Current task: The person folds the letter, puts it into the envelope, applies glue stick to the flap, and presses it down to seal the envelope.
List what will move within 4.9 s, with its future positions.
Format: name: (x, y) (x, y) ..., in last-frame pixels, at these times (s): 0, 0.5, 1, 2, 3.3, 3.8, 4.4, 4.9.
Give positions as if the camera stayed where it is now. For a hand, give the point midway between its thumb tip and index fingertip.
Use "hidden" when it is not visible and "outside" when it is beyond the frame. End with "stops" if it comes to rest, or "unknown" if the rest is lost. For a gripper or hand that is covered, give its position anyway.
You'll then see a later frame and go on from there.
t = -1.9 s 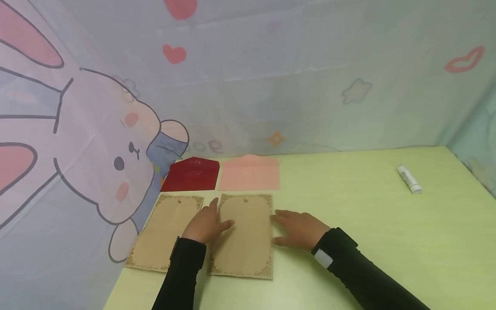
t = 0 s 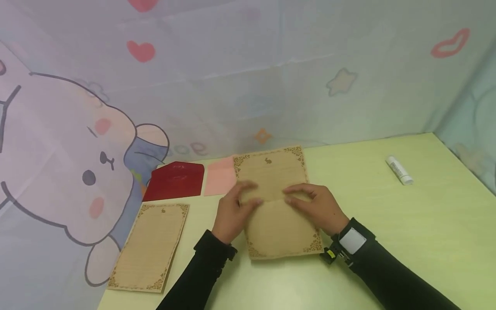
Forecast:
tan letter paper with ornate border: (277, 202) (272, 199) (276, 200) (274, 192) (277, 192) (278, 202) (281, 216) (286, 222)
left hand: (265, 188) (260, 194) (264, 194) (261, 192) (257, 190) (253, 189) (257, 195) (271, 193)
right hand: (289, 192) (299, 191) (289, 193) (301, 190) (304, 189) (309, 187) (306, 188) (275, 193)

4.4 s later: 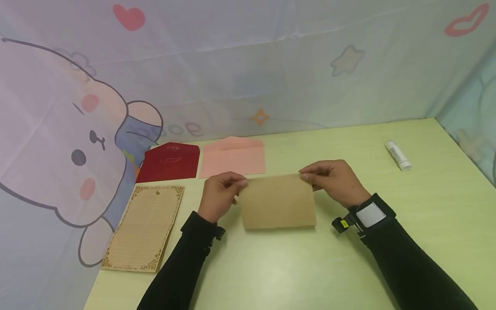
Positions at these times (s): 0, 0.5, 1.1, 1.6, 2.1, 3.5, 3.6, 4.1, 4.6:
tan letter paper with ornate border: (277, 201) (282, 207) (272, 201) (272, 207) (273, 198) (272, 195) (272, 195) (273, 193) (268, 197)
left hand: (254, 180) (268, 179) (254, 173) (264, 177) (257, 174) (249, 170) (249, 170) (250, 170) (261, 176)
right hand: (304, 174) (273, 178) (293, 181) (276, 178) (297, 181) (300, 178) (300, 177) (303, 173) (285, 192)

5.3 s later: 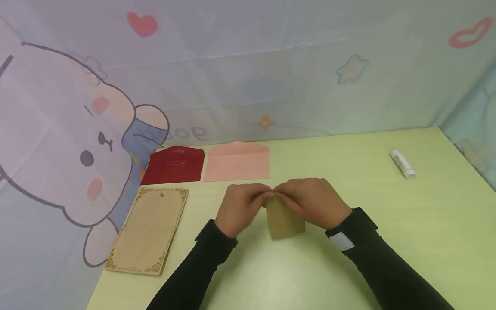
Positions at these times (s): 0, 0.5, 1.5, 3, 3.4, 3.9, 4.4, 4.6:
tan letter paper with ornate border: (284, 219) (276, 208) (278, 196) (273, 195) (274, 202) (275, 197) (277, 199) (278, 200)
left hand: (279, 192) (270, 187) (260, 177) (263, 183) (271, 189) (266, 185) (231, 171) (227, 173)
right hand: (281, 192) (297, 186) (290, 176) (305, 182) (298, 194) (301, 190) (299, 193) (299, 193)

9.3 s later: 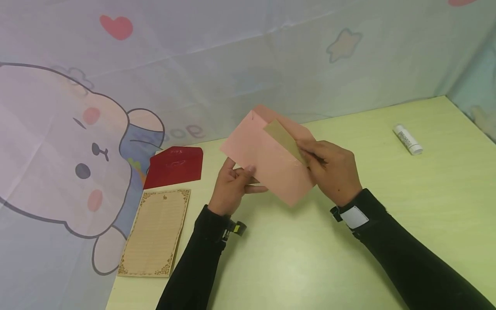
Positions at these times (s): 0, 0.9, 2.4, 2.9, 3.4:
pink envelope: (270, 158) (271, 157) (272, 154) (285, 168) (285, 180)
left hand: (262, 160) (264, 161) (242, 169) (255, 189) (255, 203)
right hand: (303, 148) (295, 156) (316, 151) (323, 165) (321, 190)

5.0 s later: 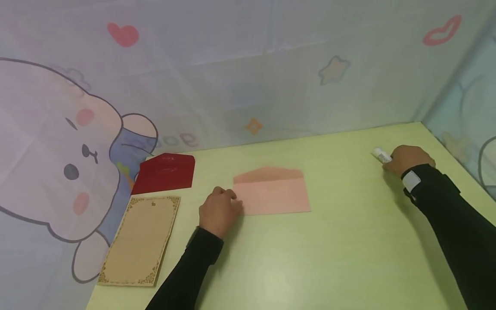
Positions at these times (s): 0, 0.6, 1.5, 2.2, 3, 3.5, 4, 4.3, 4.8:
white glue stick: hidden (310, 172) (280, 190) (275, 195) (272, 194) (267, 190) stops
clear glue stick cap: hidden hidden hidden hidden (287, 187) (307, 173) (351, 176) (352, 180) (352, 180)
left hand: (244, 197) (281, 188) (285, 191) (283, 192) (278, 197) (276, 188) stops

